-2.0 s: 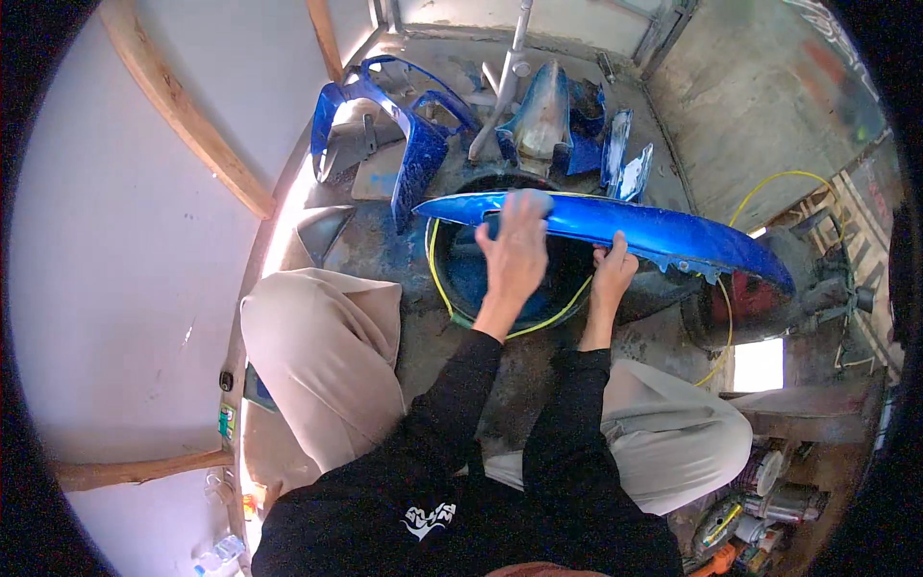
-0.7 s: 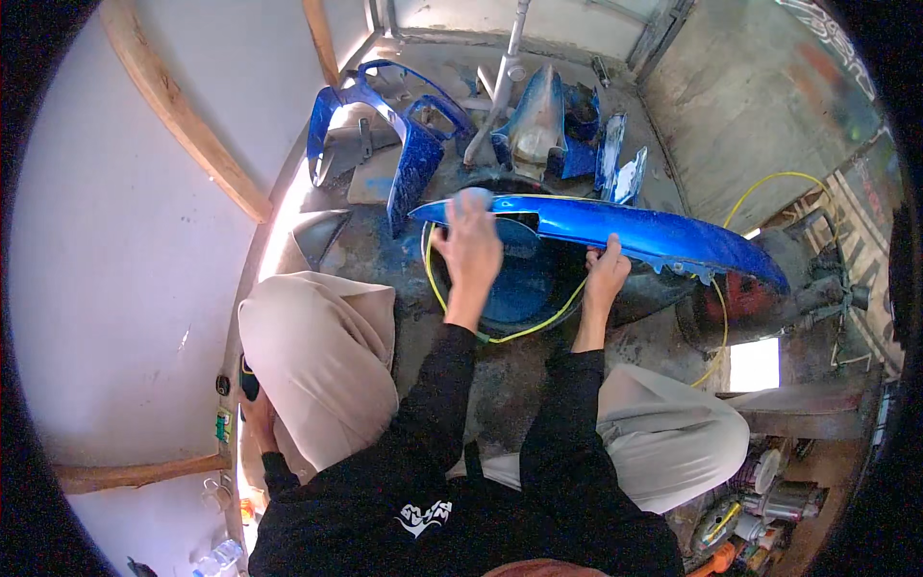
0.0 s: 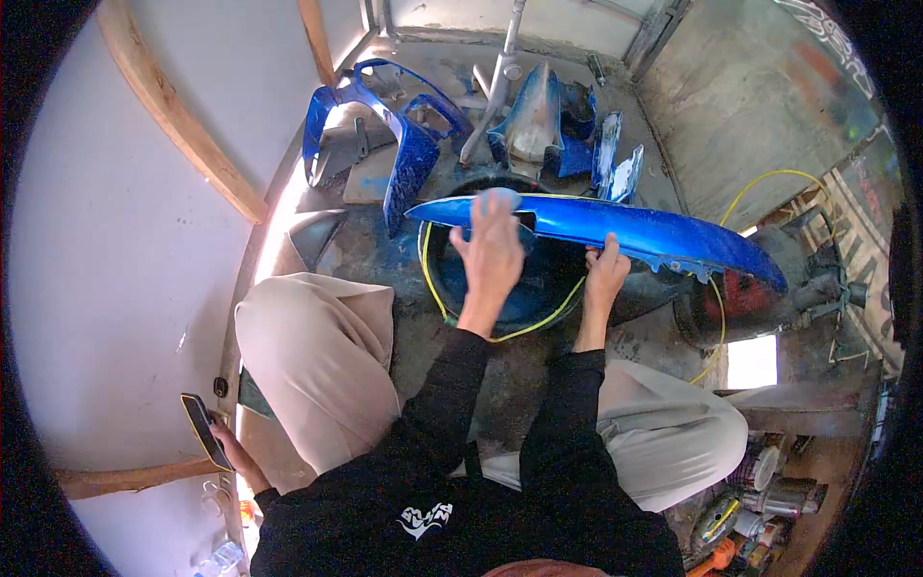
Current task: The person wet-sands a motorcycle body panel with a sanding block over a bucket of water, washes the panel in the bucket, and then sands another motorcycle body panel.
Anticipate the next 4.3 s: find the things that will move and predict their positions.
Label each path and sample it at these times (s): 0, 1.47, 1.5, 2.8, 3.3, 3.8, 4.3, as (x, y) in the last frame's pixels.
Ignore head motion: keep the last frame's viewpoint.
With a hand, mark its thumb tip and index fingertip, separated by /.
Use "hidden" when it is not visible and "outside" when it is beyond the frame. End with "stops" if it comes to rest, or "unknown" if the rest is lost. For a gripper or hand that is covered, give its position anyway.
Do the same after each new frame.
sanding block with grey sandpaper: (498, 203) (479, 202) (496, 202) (506, 205) (518, 204) (516, 203) (536, 205)
left hand: (508, 218)/(499, 196) (491, 216)/(484, 196) (513, 222)/(507, 200) (522, 222)/(518, 199) (537, 222)/(529, 198) (544, 226)/(528, 197) (558, 231)/(544, 199)

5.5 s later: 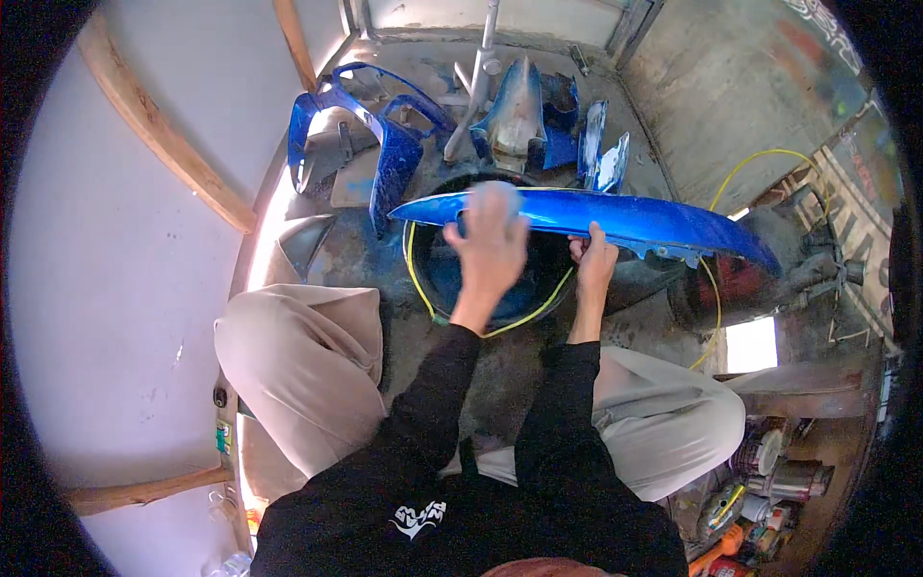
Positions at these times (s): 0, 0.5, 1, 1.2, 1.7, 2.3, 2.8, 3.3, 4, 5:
sanding block with grey sandpaper: (493, 198) (474, 198) (427, 200) (465, 206) (517, 210) (517, 205) (524, 208) (544, 212) (439, 198) (433, 203)
left hand: (518, 221)/(498, 189) (499, 215)/(474, 191) (471, 200)/(431, 187) (496, 210)/(450, 194) (550, 229)/(511, 195) (537, 222)/(507, 188) (546, 226)/(516, 190) (565, 234)/(540, 195) (475, 206)/(450, 186) (467, 205)/(442, 188)

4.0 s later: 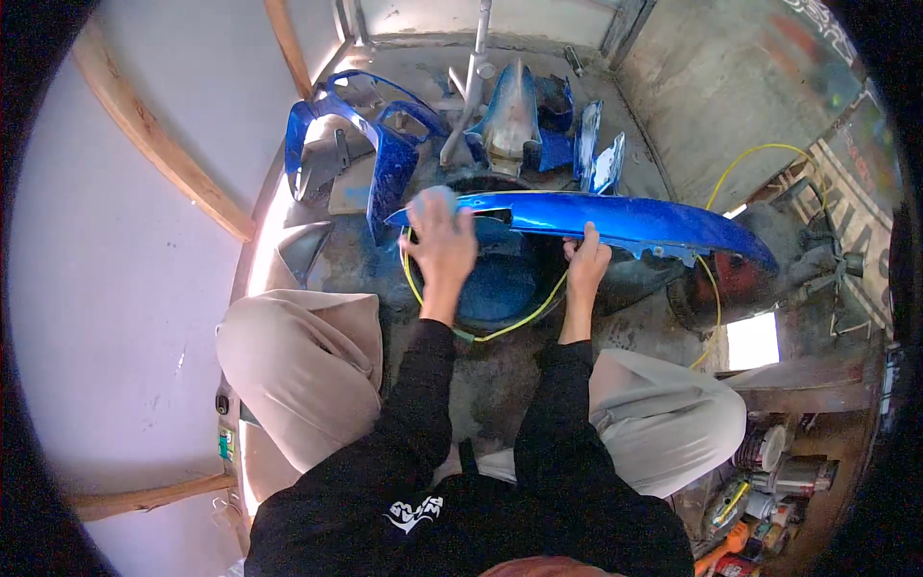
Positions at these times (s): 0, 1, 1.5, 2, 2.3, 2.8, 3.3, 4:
sanding block with grey sandpaper: (434, 203) (429, 208) (419, 208) (432, 206) (531, 217) (526, 213) (524, 213) (483, 205)
left hand: (471, 210)/(445, 191) (463, 209)/(437, 193) (453, 207)/(429, 195) (472, 213)/(445, 194) (552, 236)/(535, 203) (547, 235)/(529, 201) (550, 238)/(531, 202) (511, 224)/(490, 196)

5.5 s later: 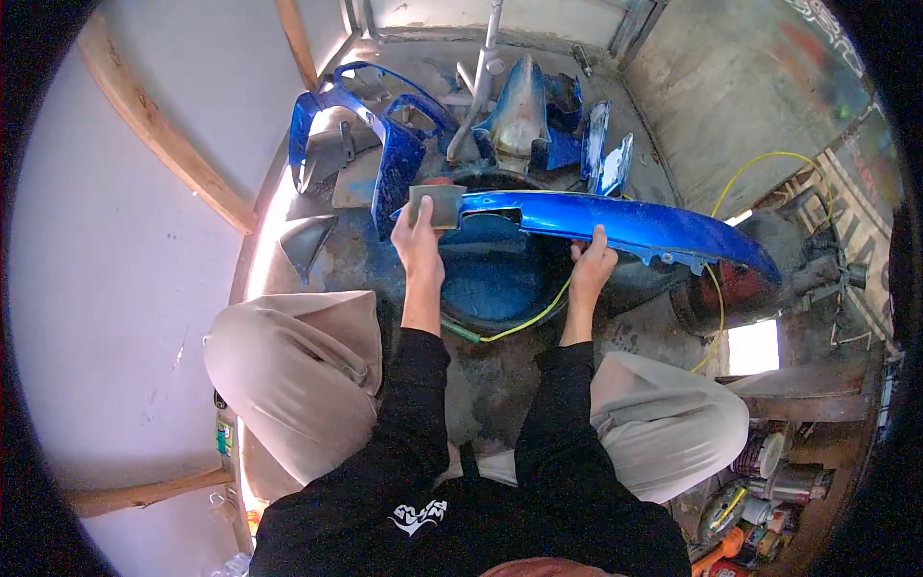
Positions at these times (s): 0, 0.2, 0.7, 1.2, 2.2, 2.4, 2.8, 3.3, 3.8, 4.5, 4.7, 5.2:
long blue motorcycle side panel: (593, 216) (587, 220) (581, 221) (577, 198) (662, 142) (661, 153) (639, 156) (631, 181) (626, 162) (627, 154) (616, 156) (614, 153)
sanding block with grey sandpaper: (437, 206) (431, 213) (475, 261) (479, 273) (452, 263) (459, 262) hidden hidden hidden hidden hidden hidden
left hand: (423, 194)/(431, 190) (427, 202)/(429, 199) (470, 263)/(467, 251) (470, 271)/(472, 260) (457, 232)/(450, 228) (463, 238)/(455, 233) (475, 133)/(483, 135) (484, 202)/(475, 216) (521, 205)/(520, 224) (491, 230)/(493, 240) (537, 180)/(532, 198) (496, 183)/(488, 202)
right hand: (601, 220)/(578, 240) (600, 220)/(581, 228) (593, 224)/(581, 228) (563, 197)/(550, 200) (586, 210)/(588, 205) (583, 219)/(587, 213) (561, 235)/(567, 225) (564, 231)/(568, 229) (555, 224)/(558, 223) (549, 224)/(554, 226) stops

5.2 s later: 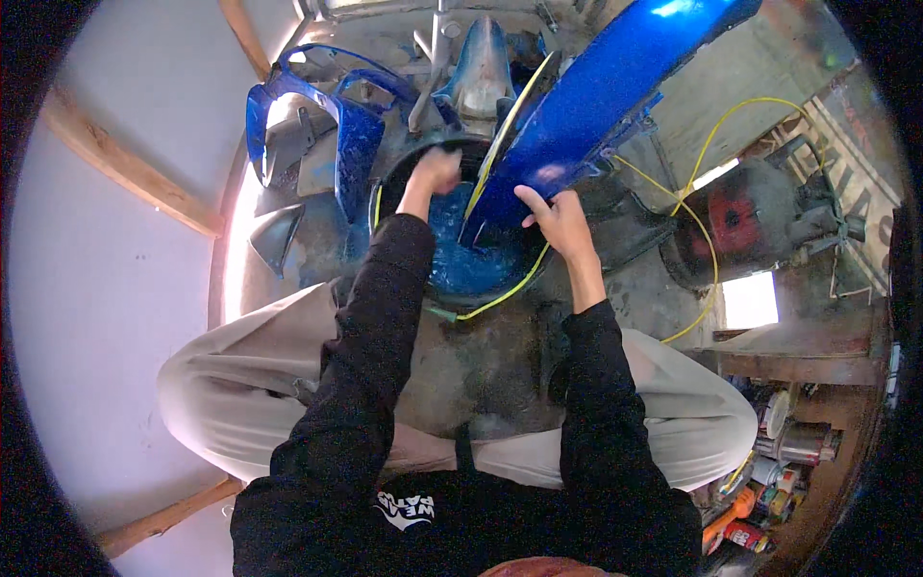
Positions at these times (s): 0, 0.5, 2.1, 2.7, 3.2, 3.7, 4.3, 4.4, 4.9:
long blue motorcycle side panel: (584, 104) (596, 101) (647, 97) (518, 28) (391, 78) (313, 71) (330, 127) (334, 121) (311, 112)
left hand: (462, 149)/(456, 170) (483, 150)/(486, 165) (486, 213)/(477, 197) (444, 78)/(461, 81) (292, 68)/(294, 60) (183, 51)/(194, 45) (261, 71)/(270, 65) (285, 80)/(290, 71) (275, 75)/(269, 72)
right hand: (520, 186)/(522, 192) (528, 181)/(525, 176) (630, 108)/(626, 136) (525, 25)/(510, 33) (394, 167)/(384, 168) (538, 166)/(550, 138) (458, 227)/(467, 206) (459, 226)/(469, 209) (483, 213)/(489, 216)

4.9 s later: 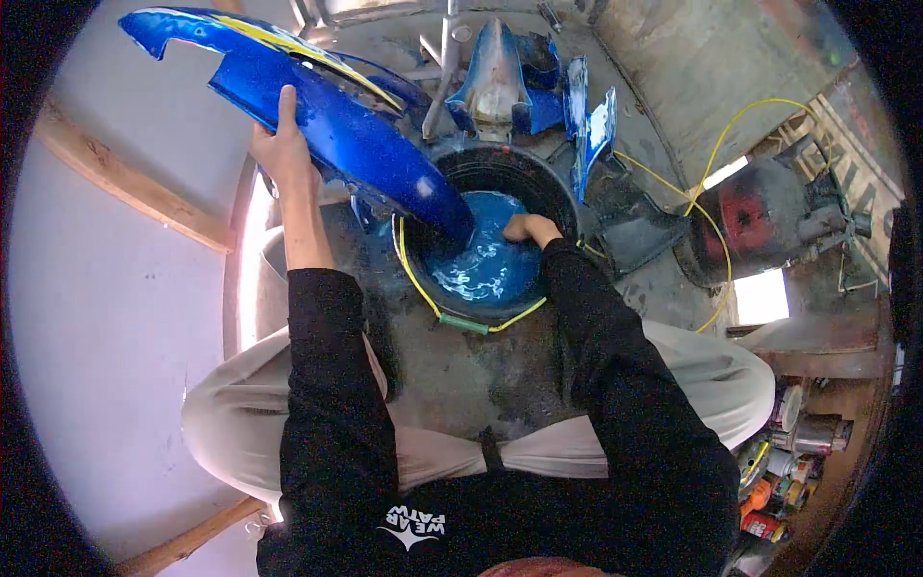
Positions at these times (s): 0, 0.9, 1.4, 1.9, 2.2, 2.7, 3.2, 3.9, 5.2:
long blue motorcycle side panel: (329, 123) (361, 107) (369, 105) (364, 105) (370, 109) (376, 95) (389, 80) (377, 91) (399, 71)
left hand: (289, 84)/(282, 81) (337, 84)/(340, 87) (348, 78)/(349, 80) (341, 80)/(342, 89) (342, 80)/(344, 83) (350, 73)/(359, 100) (356, 62)/(378, 100) (341, 74)/(362, 88) (379, 65)/(399, 90)
right hand: (501, 219)/(507, 222) (491, 235)/(497, 240) (469, 114)/(487, 138) (485, 158)/(503, 173) (496, 229)/(509, 229) (486, 222)/(496, 239) (410, 39)/(417, 75) (434, 176)/(460, 208) (409, 23)/(410, 48)

